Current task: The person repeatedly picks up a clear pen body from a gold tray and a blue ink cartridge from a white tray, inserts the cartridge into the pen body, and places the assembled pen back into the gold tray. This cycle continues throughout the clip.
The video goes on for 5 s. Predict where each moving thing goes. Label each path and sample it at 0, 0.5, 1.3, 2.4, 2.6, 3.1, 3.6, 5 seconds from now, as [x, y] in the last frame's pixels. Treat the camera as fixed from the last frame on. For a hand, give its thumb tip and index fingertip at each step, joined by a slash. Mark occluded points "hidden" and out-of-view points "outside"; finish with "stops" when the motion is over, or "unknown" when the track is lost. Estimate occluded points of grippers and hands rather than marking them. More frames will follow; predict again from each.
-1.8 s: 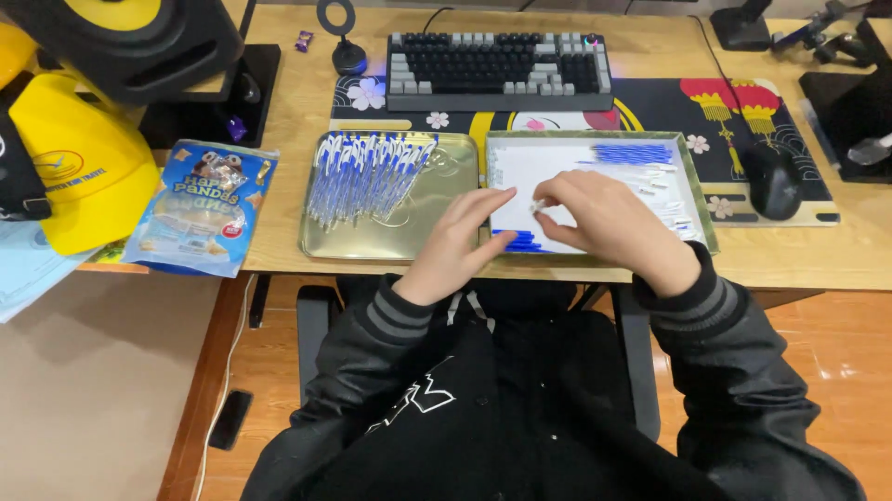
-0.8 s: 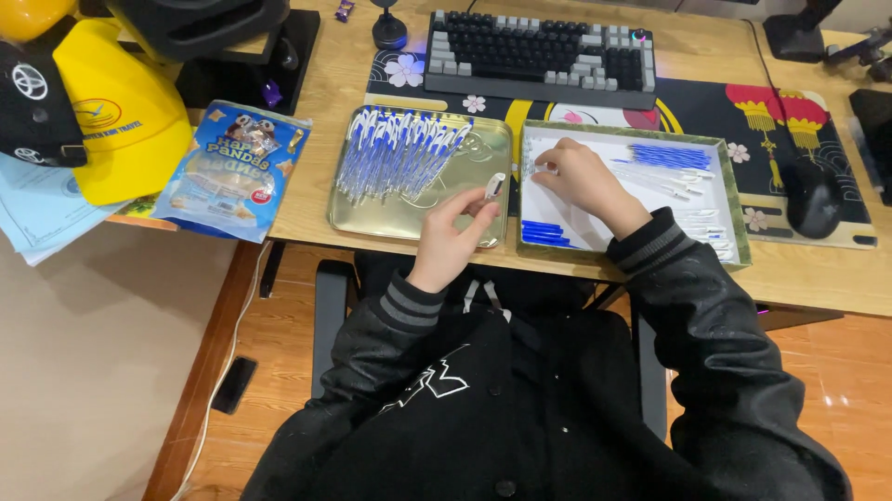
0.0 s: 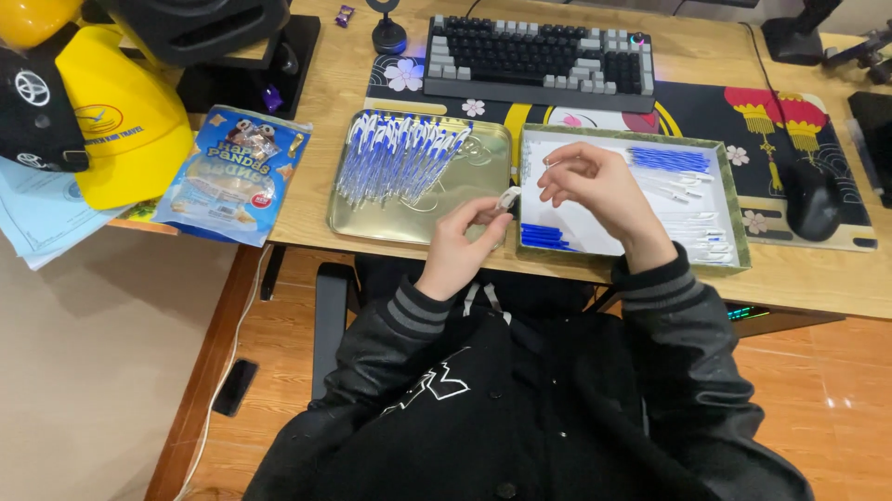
clear pen body with white clip: [503, 203] [531, 242] [531, 248] [531, 247] [530, 250] [527, 258] [529, 265] [522, 263]
blue ink cartridge: hidden hidden hidden hidden [656, 159] [651, 138] [641, 225] [582, 237]
left hand: [509, 219]/[507, 204] [529, 251]/[539, 227] [531, 257]/[544, 236] [533, 256]/[542, 237] [533, 260]/[543, 239] [536, 261]/[538, 250] stops
right hand: [551, 173]/[544, 160] [567, 235]/[567, 226] [555, 246]/[558, 237] [666, 165]/[671, 170] [672, 167]/[674, 166] [652, 161]/[657, 146] [633, 221]/[635, 208] [567, 244]/[573, 236]

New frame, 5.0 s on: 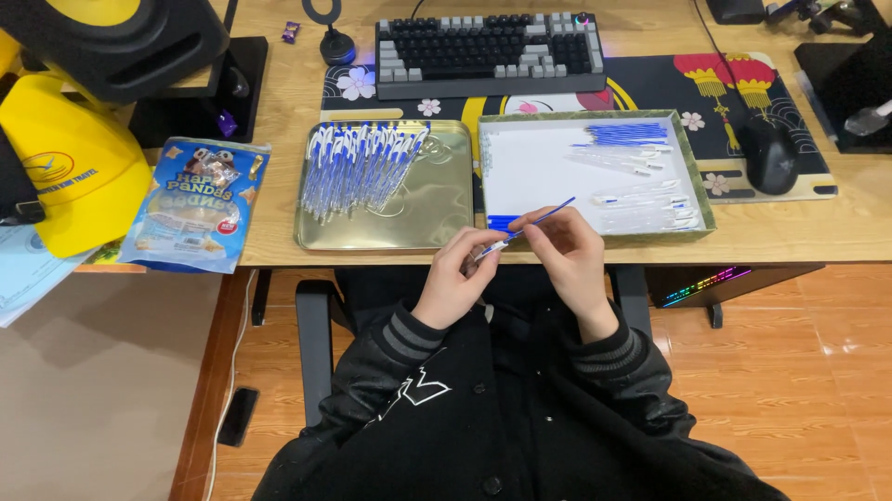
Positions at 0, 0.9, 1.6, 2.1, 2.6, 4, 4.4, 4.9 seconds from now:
clear pen body with white clip: [486, 252] [481, 251] [483, 252] [483, 252] [434, 202] [449, 217] [480, 256] [476, 262]
blue ink cartridge: [539, 218] [478, 253] [481, 254] [480, 254] [437, 206] hidden hidden hidden
short blue pen plunger: hidden hidden hidden hidden hidden [516, 189] [516, 254] [503, 264]
left hand: [496, 252]/[505, 235] [494, 248]/[504, 232] [498, 250]/[507, 236] [497, 250]/[508, 237] [412, 176]/[410, 158] [453, 216]/[453, 199] [497, 253]/[499, 236] [493, 257]/[494, 246]
right hand: [525, 227]/[530, 219] outside outside [739, 500]/outside [554, 163]/[551, 166] [525, 201]/[522, 195] [507, 263]/[501, 254] [504, 268]/[498, 261]

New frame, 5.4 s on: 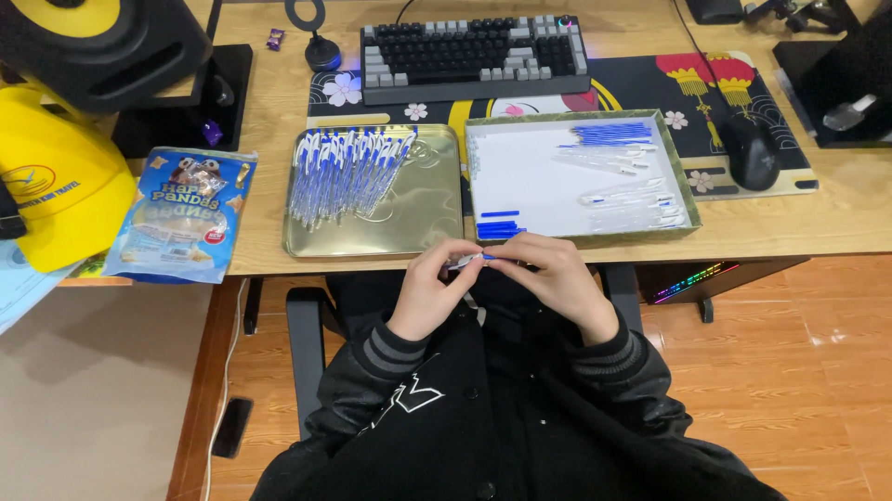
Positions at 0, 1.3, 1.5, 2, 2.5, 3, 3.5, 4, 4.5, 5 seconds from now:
clear pen body with white clip: [461, 263] [458, 262] [457, 263] [447, 263] [453, 279] [450, 269] [458, 275] [458, 276] [360, 142] [362, 137]
short blue pen plunger: [489, 257] [484, 254] [485, 254] [492, 251] [479, 274] [490, 261] [498, 267] [428, 187] [376, 127] [370, 129]
left hand: [485, 261]/[485, 248] [476, 258]/[483, 246] [478, 259]/[484, 246] [479, 261]/[478, 247] [491, 278]/[494, 271] [476, 272]/[486, 256] [487, 276]/[496, 266] [487, 276]/[494, 265] [376, 136]/[373, 132] [373, 130]/[360, 126]
right hand: [491, 262]/[483, 255] [495, 252]/[489, 249] [496, 247]/[489, 247] [512, 238]/[511, 193] [482, 296]/[468, 212] [514, 283]/[509, 194] [501, 291]/[496, 200] [492, 289]/[481, 203] [509, 237]/[520, 175] [590, 146]/[583, 146]

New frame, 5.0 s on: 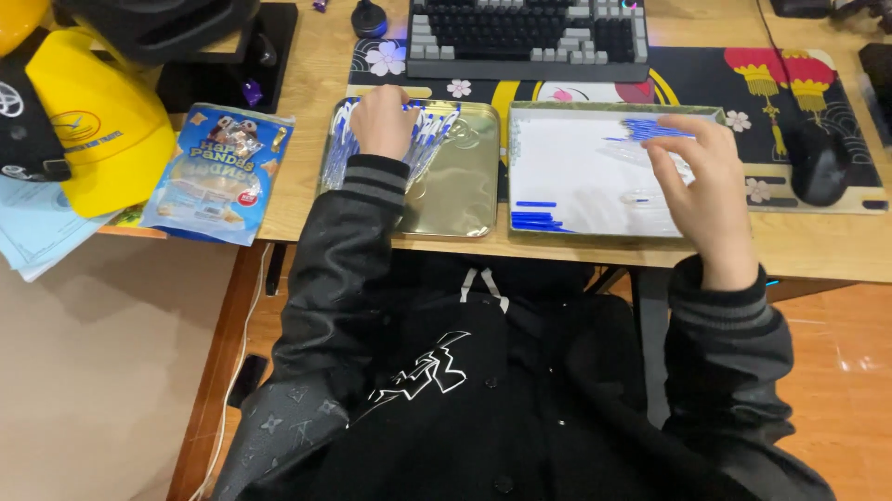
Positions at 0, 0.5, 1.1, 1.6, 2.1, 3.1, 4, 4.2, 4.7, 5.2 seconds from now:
clear pen body with white clip: [404, 114] [442, 129] [436, 139] [436, 139] [436, 139] [436, 139] [436, 139] [436, 139] [436, 139] hidden
short blue pen plunger: [414, 107] [458, 111] hidden hidden hidden hidden hidden hidden hidden hidden
clear pen body with white clip: hidden [647, 166] [533, 158] [473, 145] [474, 156] [534, 239] [527, 232] [526, 232] [515, 235] [518, 230]
left hand: [417, 109]/[404, 103] [448, 128]/[449, 129] [518, 167]/[524, 156] [465, 169]/[468, 153] [469, 187]/[471, 168] [506, 250]/[527, 234] [497, 244]/[517, 229] [493, 243]/[515, 227] [502, 245]/[511, 228] [510, 245]/[513, 229]
right hand: [654, 148]/[646, 147] [656, 170]/[654, 165] [556, 161]/[552, 156] [520, 164]/[519, 141] [534, 147]/[528, 127] [560, 232]/[566, 223] [558, 229]/[561, 222] [557, 229]/[558, 223] [545, 237]/[537, 220] [666, 134]/[666, 134]

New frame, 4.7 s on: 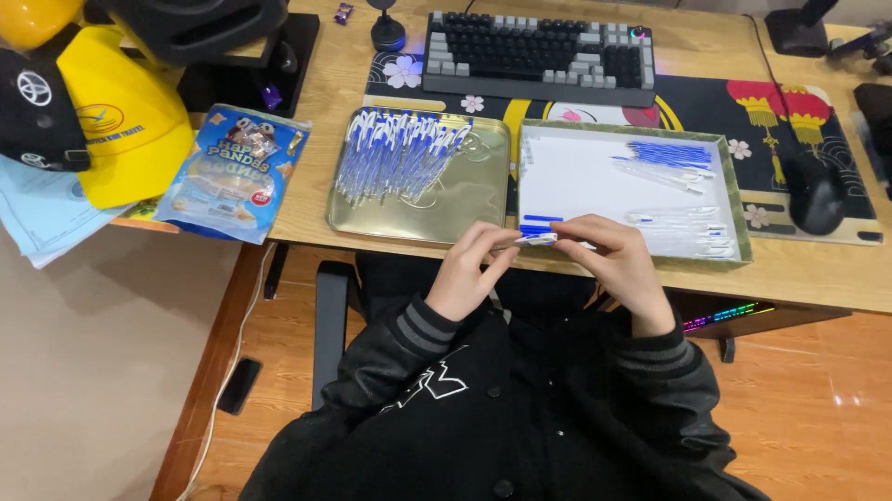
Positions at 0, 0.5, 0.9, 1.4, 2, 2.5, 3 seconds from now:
clear pen body with white clip: [527, 241] [529, 237] [527, 236] [524, 249] [519, 274] [509, 277] [510, 274]
blue ink cartridge: hidden hidden [659, 151] [679, 163] [624, 233] [591, 242] [576, 246]
left hand: [514, 250]/[524, 233] [521, 250]/[525, 235] [517, 250]/[524, 234] [511, 260]/[529, 228] [533, 273]/[550, 257] [535, 278]/[541, 267] [535, 278]/[537, 261]
right hand: [556, 244]/[550, 226] [673, 154]/[673, 154] [677, 152]/[673, 153] [674, 175]/[673, 167] [611, 236]/[614, 220] [589, 243]/[594, 234] [572, 246]/[577, 239]

